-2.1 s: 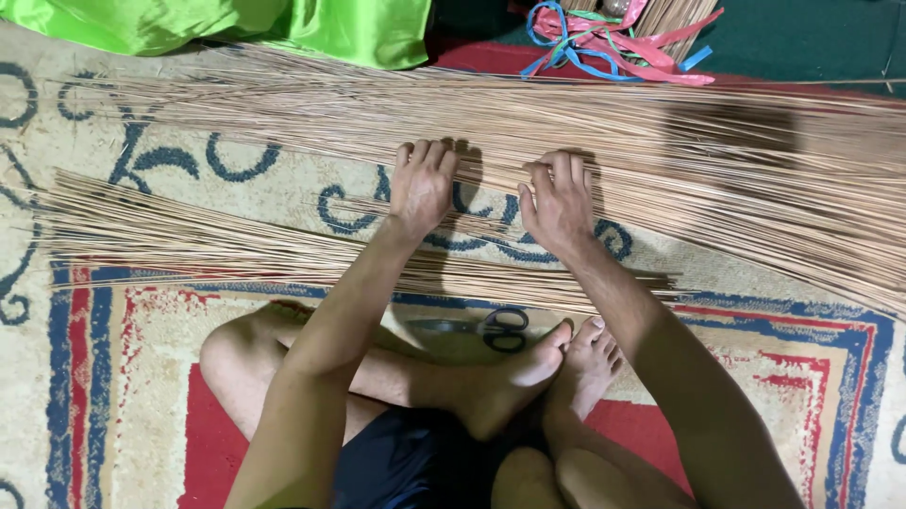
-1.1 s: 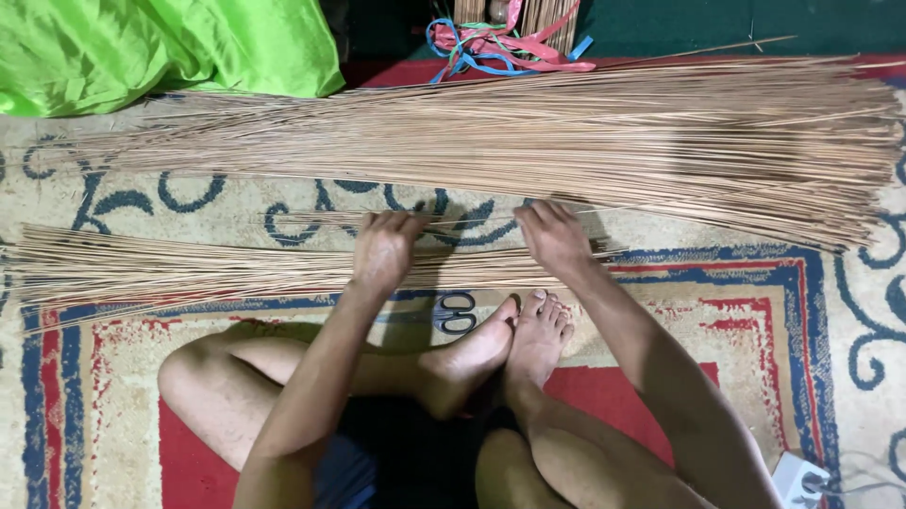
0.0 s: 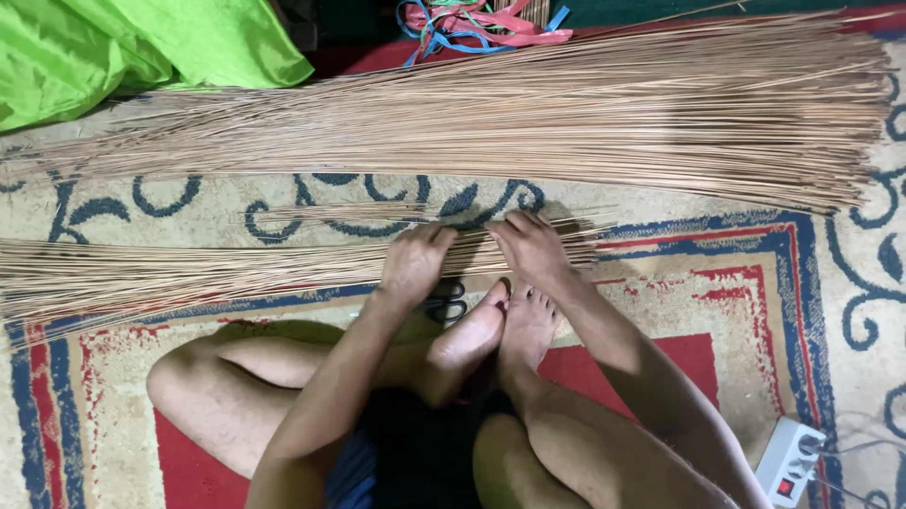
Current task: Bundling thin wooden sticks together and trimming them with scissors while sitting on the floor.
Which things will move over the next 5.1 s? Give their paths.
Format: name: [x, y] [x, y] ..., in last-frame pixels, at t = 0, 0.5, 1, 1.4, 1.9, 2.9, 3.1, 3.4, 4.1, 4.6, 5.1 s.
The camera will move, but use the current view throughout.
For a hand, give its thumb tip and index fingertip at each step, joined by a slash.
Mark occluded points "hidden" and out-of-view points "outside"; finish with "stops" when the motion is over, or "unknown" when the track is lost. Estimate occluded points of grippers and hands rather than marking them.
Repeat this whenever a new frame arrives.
small bunch of thin wooden sticks: [354, 233] [365, 239] [364, 240] [364, 239] [363, 241] [364, 212] [364, 213] [364, 211] [358, 209] [365, 215] [355, 217]
left hand: [451, 243]/[452, 242] [428, 242]/[431, 242] [443, 235]/[446, 235] [450, 241]/[448, 231] [434, 244]/[441, 225] [458, 214]/[457, 194] [456, 215]/[455, 196] [453, 216]/[450, 202] [442, 215]/[447, 217] [438, 215]/[431, 225] [440, 218]/[436, 227]
right hand: [495, 235]/[493, 232] [593, 228]/[586, 224] [592, 223]/[587, 220] [590, 221]/[585, 220] [593, 226]/[591, 219] [615, 191]/[615, 188] [615, 194]/[615, 191] [619, 195]/[615, 191] [623, 207]/[626, 200] [606, 202]/[624, 190] [608, 203]/[623, 192]

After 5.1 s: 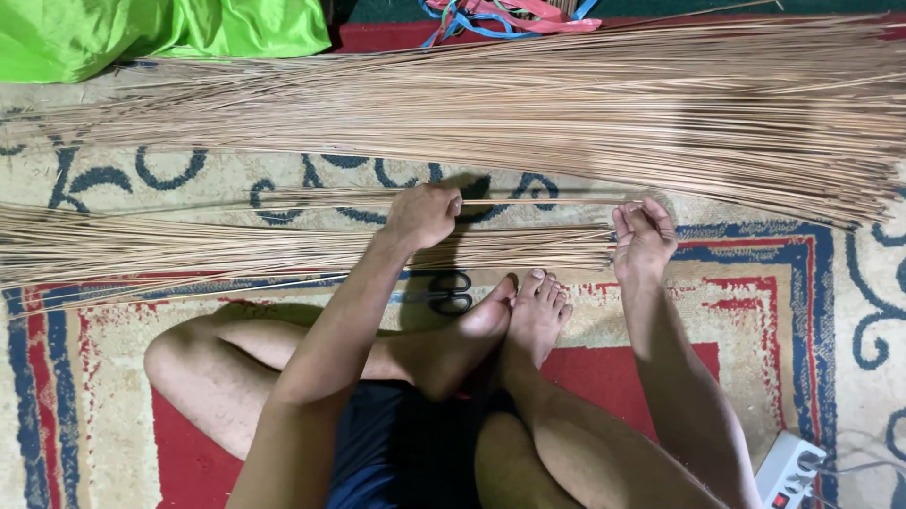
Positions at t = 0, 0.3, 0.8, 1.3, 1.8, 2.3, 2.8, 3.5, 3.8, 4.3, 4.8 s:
small bunch of thin wooden sticks: [371, 204] [372, 205] [407, 220] [463, 232] [520, 233] [595, 249] [628, 271] [644, 290] [635, 290] [626, 289] [618, 284]
left hand: [458, 210]/[453, 219] [459, 219]/[454, 226] [476, 237]/[475, 239] [457, 255]/[464, 247] [402, 243]/[405, 237] [408, 235]/[405, 234] [460, 248]/[458, 245] [439, 252]/[437, 253] [429, 246]/[430, 227] [396, 231]/[400, 210] [381, 224]/[388, 208]
right hand: [630, 205]/[647, 196] [632, 212]/[645, 191] [513, 241]/[509, 240] [526, 248]/[522, 251] [558, 242]/[556, 246] [553, 249]/[551, 252] [515, 254]/[514, 261] [480, 259]/[479, 263] [456, 252]/[450, 253] [447, 242]/[444, 250] [453, 313]/[456, 294]

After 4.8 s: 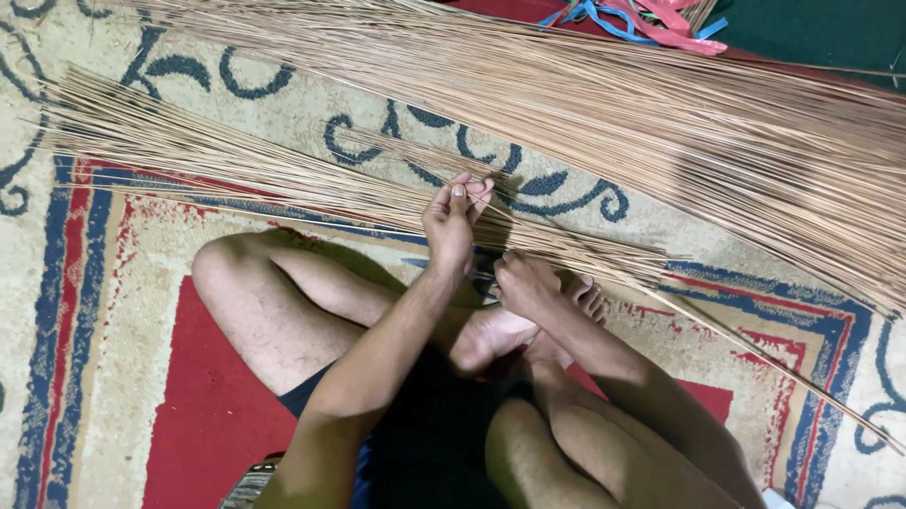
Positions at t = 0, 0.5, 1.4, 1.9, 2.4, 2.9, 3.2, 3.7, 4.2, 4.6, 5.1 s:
black-handled scissors: [480, 276] [509, 293] [592, 285] [589, 286] [557, 293] [487, 277] stops
small bunch of thin wooden sticks: [684, 308] [674, 314] [634, 302] [641, 296] [656, 297] [635, 280] [636, 283] [623, 276] [620, 273] [627, 268] [601, 248]
left hand: [457, 188]/[468, 173] [462, 185]/[472, 169] [478, 199]/[490, 181] [478, 194]/[490, 179] [475, 190]/[488, 174] [411, 176]/[417, 160] [401, 177]/[407, 161] [376, 175]/[383, 168] [452, 235]/[445, 234] [449, 248]/[452, 246] [464, 219]/[463, 220]
right hand: [496, 294]/[503, 276] [531, 321]/[540, 310] [615, 316]/[598, 304] [615, 317]/[599, 295] [583, 322]/[575, 307] [509, 286]/[521, 278] [564, 257]/[578, 234] [572, 255]/[568, 249] [546, 244]/[545, 241] [531, 248]/[534, 248] [558, 244]/[559, 243]

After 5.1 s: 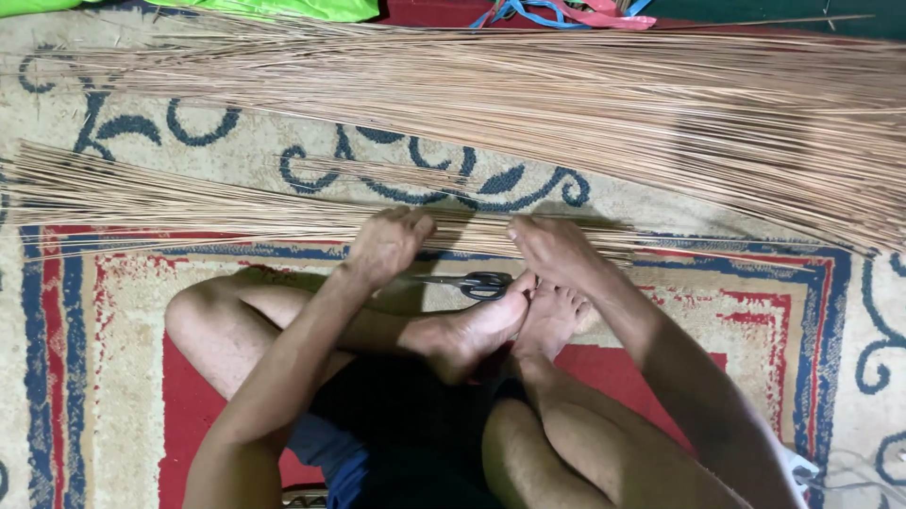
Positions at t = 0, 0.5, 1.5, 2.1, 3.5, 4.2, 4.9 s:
small bunch of thin wooden sticks: [559, 236] [529, 229] [515, 221] [460, 216] [399, 222] [404, 206] [482, 207]
left hand: [421, 230]/[420, 231] [457, 232]/[463, 233] [401, 218]/[401, 218] [455, 238]/[459, 236] [429, 235]/[429, 231] [488, 239]/[487, 233] [424, 202]/[383, 217]
right hand: [517, 239]/[519, 238] [526, 233]/[525, 237] [603, 229]/[590, 235] [574, 231]/[562, 234] [677, 176]/[615, 187] [534, 247]/[526, 233] [616, 234]/[620, 248]

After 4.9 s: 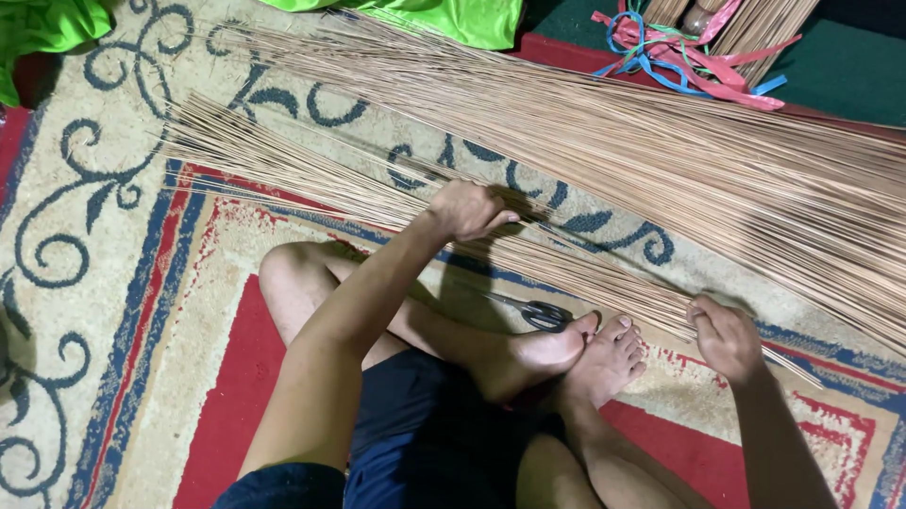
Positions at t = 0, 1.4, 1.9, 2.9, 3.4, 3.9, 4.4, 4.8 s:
black-handled scissors: [521, 307] [521, 307] [521, 307] [521, 307] [529, 308] [607, 328] [586, 212] [550, 192]
small bunch of thin wooden sticks: [566, 239] [691, 323] [715, 342] [728, 353] [725, 360] [712, 364] [677, 347] [669, 341]
left hand: [514, 221]/[472, 225] [515, 243]/[494, 245] [551, 254]/[529, 257] [514, 228]/[527, 215] [509, 224]/[525, 217] [506, 226]/[522, 218] [514, 227]/[527, 212] [519, 231]/[525, 214]
right hand: [695, 300]/[696, 315] [677, 323]/[676, 330] [635, 310]/[629, 308] [568, 267]/[566, 269] [541, 322]/[551, 313] [627, 359]/[644, 356] [610, 253]/[622, 243] [537, 224]/[551, 209]

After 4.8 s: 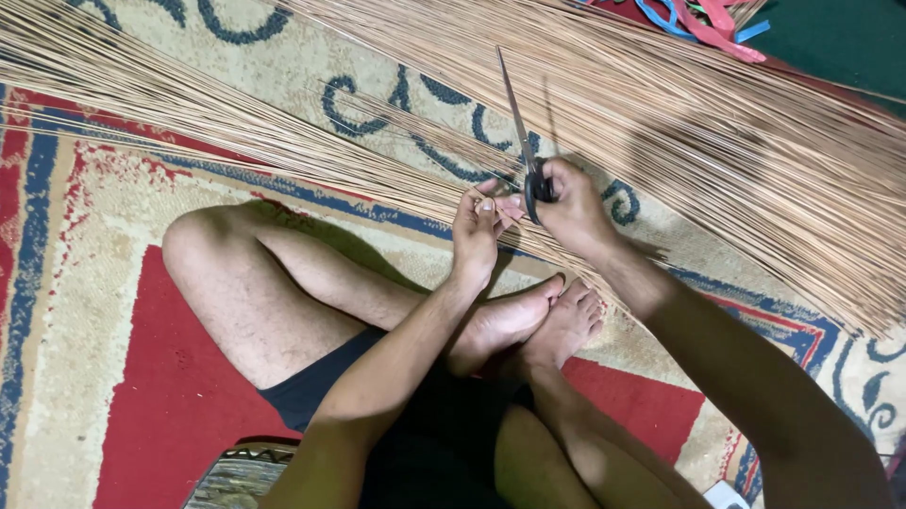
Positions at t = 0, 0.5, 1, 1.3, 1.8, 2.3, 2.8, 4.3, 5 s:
black-handled scissors: [529, 163] [524, 184] [524, 184] [525, 183] [543, 176] [526, 191] [581, 217] [544, 180] [539, 191]
small bunch of thin wooden sticks: [640, 322] [650, 315] [650, 310] [650, 310] [645, 322] [637, 351] [641, 322] [623, 318] [621, 323]
left hand: [487, 201]/[494, 180] [487, 195]/[497, 185] [476, 190]/[484, 174] [475, 188]/[472, 183] [463, 197]/[459, 196] [467, 194]/[465, 198] [495, 186]/[491, 186] [493, 189]/[474, 199] [491, 192]/[471, 201]
right hand: [513, 199]/[529, 182] [522, 222]/[531, 201] [531, 223]/[538, 199] [531, 220]/[537, 198] [530, 224]/[539, 203] [521, 227]/[535, 219] [593, 255]/[612, 242] [570, 196]/[579, 182] [575, 211]/[589, 207]

